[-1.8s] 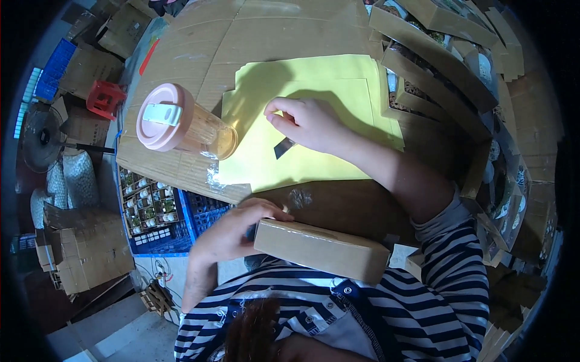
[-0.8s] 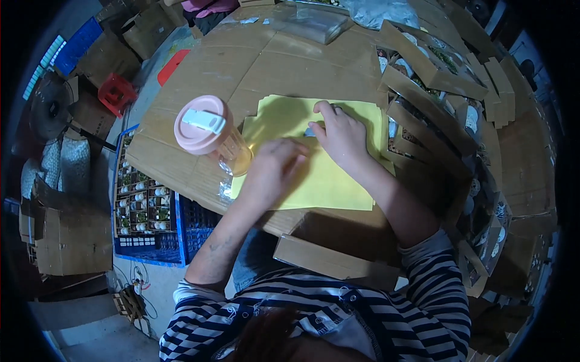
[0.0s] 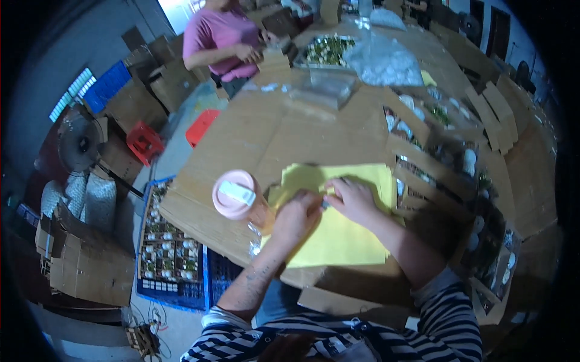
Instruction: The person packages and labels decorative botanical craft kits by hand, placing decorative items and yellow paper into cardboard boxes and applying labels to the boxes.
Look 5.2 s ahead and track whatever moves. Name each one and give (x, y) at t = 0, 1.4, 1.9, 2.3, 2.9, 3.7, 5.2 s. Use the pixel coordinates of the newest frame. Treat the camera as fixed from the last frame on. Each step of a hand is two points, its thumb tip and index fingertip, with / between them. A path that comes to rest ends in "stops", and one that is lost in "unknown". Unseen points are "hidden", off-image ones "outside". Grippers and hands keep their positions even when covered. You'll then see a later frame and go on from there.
small blade knife with wrapped handle: (325, 203) (325, 203) (328, 189) (325, 190) (329, 192) (324, 189) (325, 186)
cardboard craft kit box with clear lid: (353, 307) (353, 307) (353, 307) (353, 307) (353, 307) (353, 307) (373, 314)
clear round sticker: hidden hidden (310, 184) (324, 180) (327, 177) (372, 268) (381, 283)
left hand: (320, 210)/(318, 203) (301, 200)/(298, 191) (305, 207)/(298, 175) (308, 205)/(313, 171) (304, 202)/(317, 178) (346, 310)/(362, 266) (356, 331)/(362, 276)
right hand: (326, 198)/(328, 187) (328, 194)/(327, 187) (333, 184)/(335, 177) (329, 185)/(332, 177) (333, 190)/(336, 180) (326, 181)/(330, 180) (330, 181)/(330, 179)

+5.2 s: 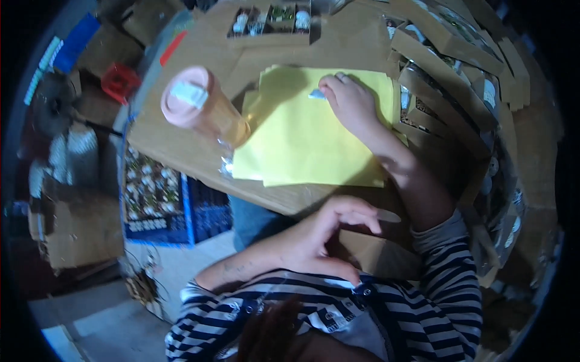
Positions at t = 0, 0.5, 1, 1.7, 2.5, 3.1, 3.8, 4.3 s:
small blade knife with wrapped handle: (318, 94) (319, 94) (320, 93) (311, 98) (318, 92) (323, 87) (332, 93) (339, 98)
cardboard craft kit box with clear lid: (373, 255) (357, 253) (362, 258) (501, 189) (485, 206) (487, 204) (502, 210) (502, 217)
clear round sticker: (387, 215) (328, 224) hidden hidden hidden hidden hidden hidden
left hand: (352, 275)/(364, 204) (322, 226)/(326, 216) (323, 241)/(328, 209) (459, 152)/(452, 157) (382, 52)/(382, 61) (440, 182)/(465, 190) (454, 196)/(488, 204) (461, 207)/(495, 209)

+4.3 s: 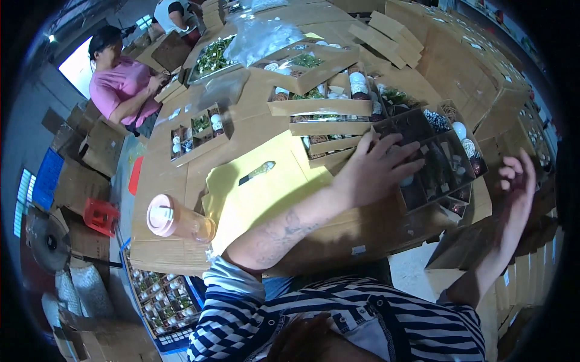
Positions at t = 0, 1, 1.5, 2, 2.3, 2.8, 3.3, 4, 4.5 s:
cardboard craft kit box with clear lid: (399, 98) (420, 99) (394, 86) (381, 68) (382, 64) (383, 69) (409, 98) (394, 90) (384, 91)
left hand: (389, 183)/(415, 159) (421, 197)/(429, 168) (414, 196)/(426, 166) (365, 227)/(368, 194) (295, 241)/(284, 216) (273, 256)/(261, 239) (271, 256)/(262, 241) (261, 266)/(253, 253) (182, 278)/(180, 265)
right hand: (518, 195)/(510, 153) (424, 73)/(417, 77) (413, 80)/(414, 86) (403, 62)/(400, 68) (403, 58)/(400, 65) (403, 56)/(399, 61) (424, 83)/(423, 89) (397, 66)/(401, 72) (208, 97)/(204, 74)

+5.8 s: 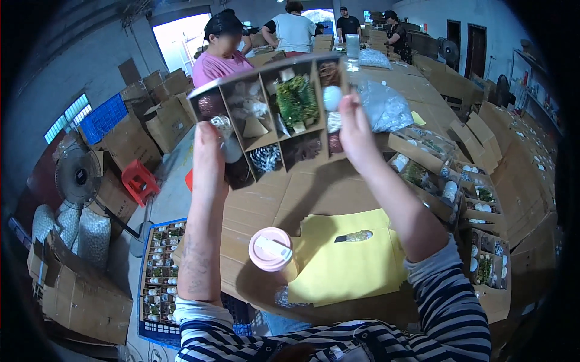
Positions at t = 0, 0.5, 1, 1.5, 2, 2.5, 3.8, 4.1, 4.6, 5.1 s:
cardboard craft kit box with clear lid: (272, 118) (363, 320) (373, 337) (377, 331) (377, 331) (377, 331) (377, 331) (377, 331) (377, 331) (385, 334)
clear round sticker: hidden hidden hidden hidden hidden hidden hidden (355, 220) (386, 279) (391, 320)
left hand: (198, 125)/(220, 115) (325, 340)/(325, 317) (323, 337)/(327, 323) (350, 283)/(346, 258) (344, 259)/(339, 248) (344, 255)/(342, 251) (342, 248)/(350, 221) (338, 248)/(350, 224) (370, 334)/(380, 280) (365, 343)/(390, 317)
right hand: (345, 98)/(336, 95) (410, 323)/(407, 299) (412, 312)/(403, 303) (350, 243)/(350, 235) (365, 244)/(366, 243) (364, 245)/(365, 242) (364, 237)/(366, 236) (365, 236)/(366, 234) (364, 232)/(365, 232) (362, 232)/(364, 232)

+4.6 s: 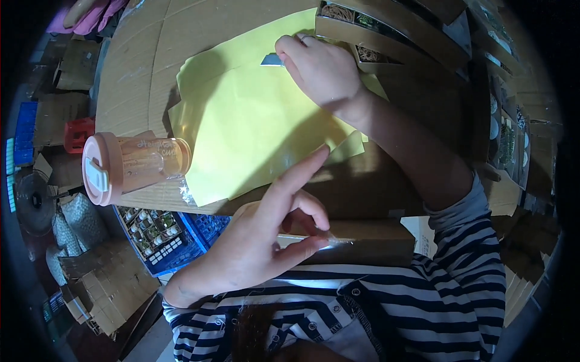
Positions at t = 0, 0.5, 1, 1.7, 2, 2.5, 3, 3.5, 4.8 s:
small blade knife with wrapped handle: (274, 60) (269, 60) (268, 62) (267, 65) (267, 66) (269, 62) (270, 62) (268, 66) (281, 111)
cardboard craft kit box with clear lid: (349, 243) (349, 246) (364, 257) (356, 245) (362, 245) (367, 213) (283, 250) (345, 230) (367, 242)
clear round sticker: (333, 140) (357, 223) (338, 229) (296, 220) hidden hidden hidden hidden hidden
left hand: (321, 248)/(319, 147) (318, 259)/(351, 226) (321, 295)/(318, 236) (301, 230)/(291, 202) (311, 253)/(311, 226) (297, 227)/(299, 206) (241, 286)/(220, 246) (422, 251)/(424, 212) (277, 157)/(237, 124)
right hand: (285, 54)/(288, 53) (283, 54)/(285, 53) (284, 53)/(286, 50) (285, 55)/(288, 51) (283, 55)/(287, 52) (282, 51)/(287, 48) (282, 51)/(286, 48) (281, 59)/(286, 55) (275, 93)/(291, 88)

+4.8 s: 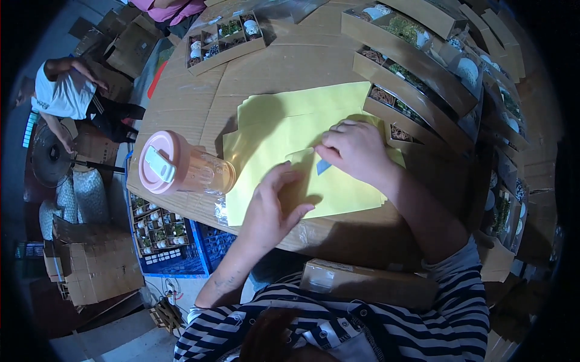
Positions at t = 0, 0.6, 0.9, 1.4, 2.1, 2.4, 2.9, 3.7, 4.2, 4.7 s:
small blade knife with wrapped handle: (324, 166) (318, 179) (313, 177) (314, 179) (325, 175) (326, 176) (327, 175) (326, 174) (312, 177) hidden
cardboard craft kit box with clear lid: (368, 284) (368, 284) (368, 284) (385, 288) (354, 285) (354, 285) (354, 285) (372, 282) (375, 293) (510, 196)
clear round sticker: hidden (299, 161) (361, 189) (413, 256) (317, 241) (332, 261) (307, 266) (341, 242) hidden hidden
left hand: (309, 202)/(285, 166) (303, 201)/(285, 163) (346, 273)/(341, 190) (372, 295)/(396, 259) (321, 275)/(320, 253) (326, 268)/(322, 262) (306, 272)/(301, 266) (331, 268)/(333, 249) (323, 293)/(331, 263) (478, 170)/(465, 173)
right hand: (319, 148)/(333, 147) (310, 162)/(322, 159) (306, 160)/(324, 159) (305, 160)/(324, 160) (313, 159)/(332, 157) (314, 160)/(336, 158) (314, 158)/(336, 158) (315, 157)/(336, 156) (305, 160)/(319, 159) (299, 161)/(314, 160)

